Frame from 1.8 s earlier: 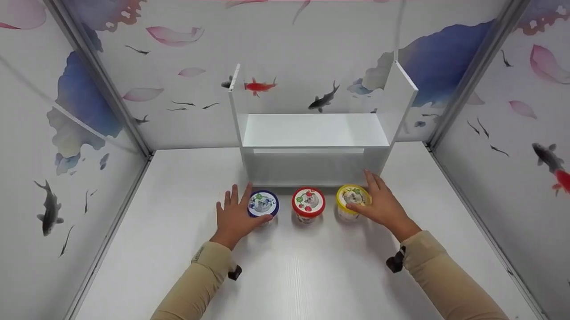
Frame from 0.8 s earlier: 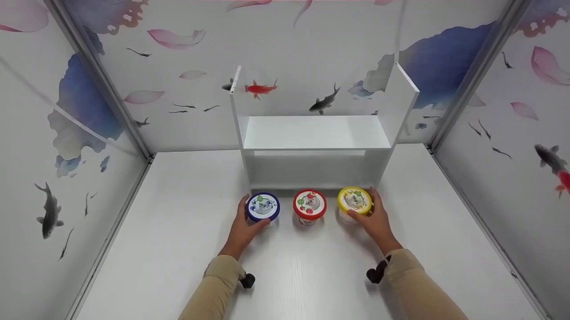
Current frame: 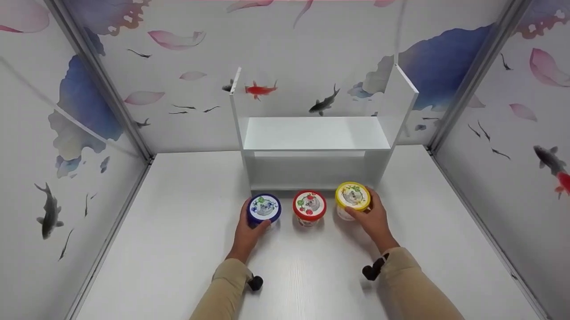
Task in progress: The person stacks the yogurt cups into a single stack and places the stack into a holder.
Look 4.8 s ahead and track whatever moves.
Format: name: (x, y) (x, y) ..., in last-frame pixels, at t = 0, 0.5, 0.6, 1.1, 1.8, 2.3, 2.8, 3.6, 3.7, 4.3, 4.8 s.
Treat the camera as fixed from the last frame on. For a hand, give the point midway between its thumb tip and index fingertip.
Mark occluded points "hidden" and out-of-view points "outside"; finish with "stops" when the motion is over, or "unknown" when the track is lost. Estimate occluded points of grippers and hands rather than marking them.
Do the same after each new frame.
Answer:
yogurt cup with yellow lid: (352, 201) (350, 191) (349, 190) (332, 187) (307, 189) (293, 189) (283, 192) (270, 195) stops
right hand: (358, 197) (356, 188) (354, 187) (339, 183) (314, 185) (300, 186) (291, 189) (278, 191) unknown

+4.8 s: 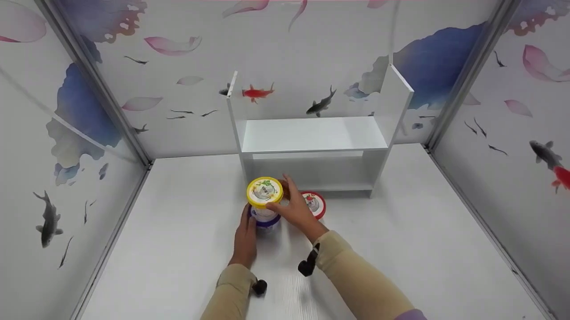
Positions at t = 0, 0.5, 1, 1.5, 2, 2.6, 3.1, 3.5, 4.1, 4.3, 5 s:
yogurt cup with red lid: (312, 207) (312, 207) (312, 207) (311, 209) (310, 209) (310, 205) (310, 201) (310, 193) (307, 183) (305, 181) (296, 176)
right hand: (279, 189) (301, 188) (311, 197) (314, 205) (314, 207) (315, 203) (315, 197) (314, 189) (311, 180) (310, 177) (302, 172)

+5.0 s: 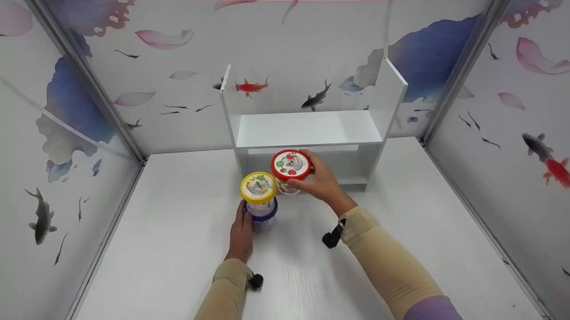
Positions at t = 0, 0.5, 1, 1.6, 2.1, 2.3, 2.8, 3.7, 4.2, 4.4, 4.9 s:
yogurt cup with red lid: (290, 171) (283, 170) (272, 172) (264, 172) stops
right hand: (297, 166) (289, 165) (278, 167) (269, 167) (264, 167) (264, 167) (274, 163) (345, 143) (380, 139) (388, 136) (386, 134)

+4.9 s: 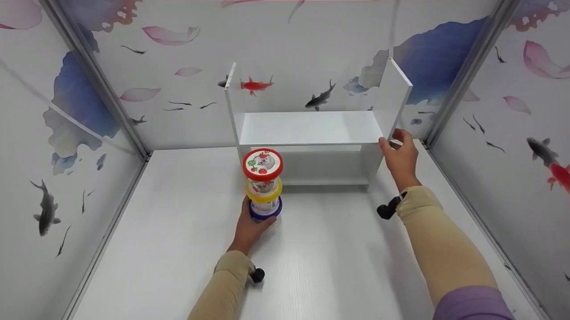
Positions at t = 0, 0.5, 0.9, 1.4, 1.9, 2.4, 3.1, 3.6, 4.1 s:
yogurt cup with blue lid: (265, 212) (267, 212) (273, 209) (276, 197) (278, 186) (280, 173) (288, 154) (295, 141) (304, 137)
yogurt cup with yellow lid: (265, 195) (266, 195) (273, 191) (275, 177) (278, 163) (280, 148) (287, 126) (297, 111) (306, 106)
yogurt cup with red lid: (263, 172) (265, 172) (273, 168) (277, 150) (279, 134) (282, 116) (289, 89) (299, 73) (312, 69)
left hand: (268, 205) (271, 205) (276, 201) (277, 189) unknown

